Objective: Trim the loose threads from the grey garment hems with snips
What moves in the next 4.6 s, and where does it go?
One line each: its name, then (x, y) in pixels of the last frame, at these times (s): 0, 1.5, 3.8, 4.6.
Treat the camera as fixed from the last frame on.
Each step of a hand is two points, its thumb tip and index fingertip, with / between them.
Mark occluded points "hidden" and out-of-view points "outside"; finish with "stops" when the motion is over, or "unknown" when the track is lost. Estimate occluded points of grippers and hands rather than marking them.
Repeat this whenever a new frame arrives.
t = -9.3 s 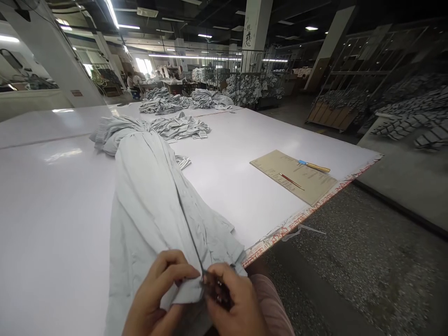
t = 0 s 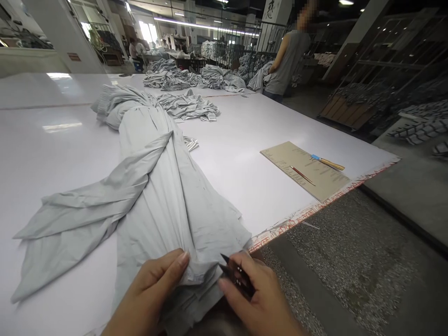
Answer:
dark thread snips: (237, 275) (265, 253) (232, 276) (215, 291)
light grey garment: (169, 215) (157, 209) (170, 213) (169, 215)
left hand: (197, 255)/(188, 286) (197, 260)/(202, 255) (196, 255)/(184, 285) (195, 264)/(172, 302)
right hand: (221, 278)/(226, 281) (251, 251)/(252, 258) (216, 278)/(221, 283) (201, 297)/(216, 306)

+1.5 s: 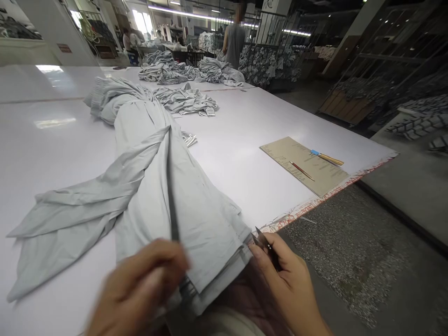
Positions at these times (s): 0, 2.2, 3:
dark thread snips: (266, 248) (233, 271) (216, 286)
light grey garment: (155, 205) (169, 210) (168, 211)
left hand: (197, 256)/(203, 251) (196, 251)/(185, 282) (195, 261)/(172, 298)
right hand: (252, 246)/(253, 253) (217, 274)/(222, 278) (202, 293)/(217, 301)

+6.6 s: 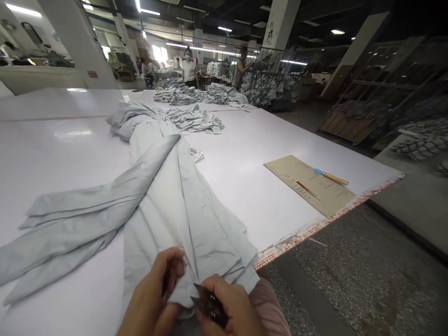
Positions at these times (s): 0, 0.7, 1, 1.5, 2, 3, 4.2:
dark thread snips: (209, 305) (212, 306) (205, 314) (224, 271) (201, 300) (245, 267) (217, 298)
light grey garment: hidden (170, 229) (170, 229) (172, 220) (168, 220) (169, 209) (173, 216)
right hand: (200, 309)/(200, 309) (196, 314)/(203, 313) (191, 324)/(200, 328) (207, 273)/(207, 276) (188, 308)/(199, 306) (231, 269)/(238, 277) (199, 306)/(207, 308)

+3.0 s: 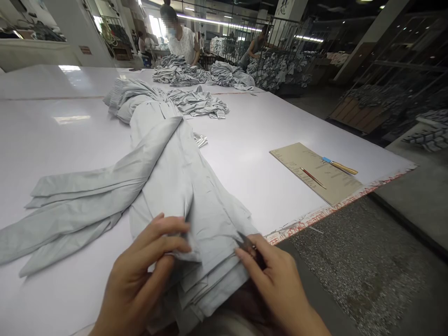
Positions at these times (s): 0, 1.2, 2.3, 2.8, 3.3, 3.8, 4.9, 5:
dark thread snips: (251, 249) (224, 277) (212, 280) (213, 276) (231, 249) (217, 272) (217, 268) (218, 272)
light grey garment: (175, 191) (178, 199) (176, 201) (177, 201) (173, 197) stops
left hand: (176, 247)/(191, 250) (203, 251)/(197, 250) (202, 259)/(192, 260) (204, 259)/(192, 263) (192, 251)/(187, 263) (197, 255)/(179, 280) (196, 246)/(191, 276) (196, 245)/(189, 275)
right hand: (237, 251)/(244, 258) (206, 283)/(214, 285) (197, 282)/(206, 290) (203, 275)/(207, 289) (215, 252)/(213, 254) (203, 278)/(215, 283) (211, 274)/(215, 278) (210, 275)/(215, 280)

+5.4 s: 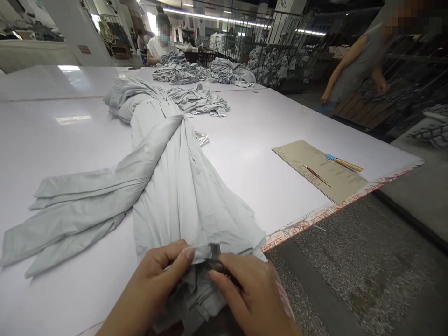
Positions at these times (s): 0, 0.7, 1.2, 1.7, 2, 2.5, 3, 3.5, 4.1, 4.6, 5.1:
dark thread snips: (221, 269) (260, 252) (243, 288) (237, 291) (233, 288) (256, 261) (228, 280) (252, 262) (286, 250) (233, 284) (231, 280)
light grey garment: (176, 201) (112, 195) stops
light grey garment: hidden (189, 205) (196, 209) (194, 209) (191, 210) (188, 207) (189, 207) (188, 197) (198, 198) (192, 198) (190, 202)
left hand: (198, 256)/(191, 272) (216, 258)/(225, 249) (205, 282)/(220, 259) (206, 285)/(220, 264) (205, 287)/(216, 262) (206, 244)/(197, 282) (215, 249)/(193, 287) (200, 251)/(210, 260) (254, 233)/(248, 240) (201, 265)/(214, 241) (206, 272)/(219, 259)
right hand: (216, 267)/(221, 279) (246, 249)/(250, 258) (226, 294)/(230, 287) (222, 295)/(230, 299) (220, 296)/(227, 300) (240, 261)/(243, 266) (222, 280)/(230, 294) (241, 260)/(246, 270) (268, 248)/(270, 249) (233, 286)/(229, 284) (220, 285)/(220, 285)

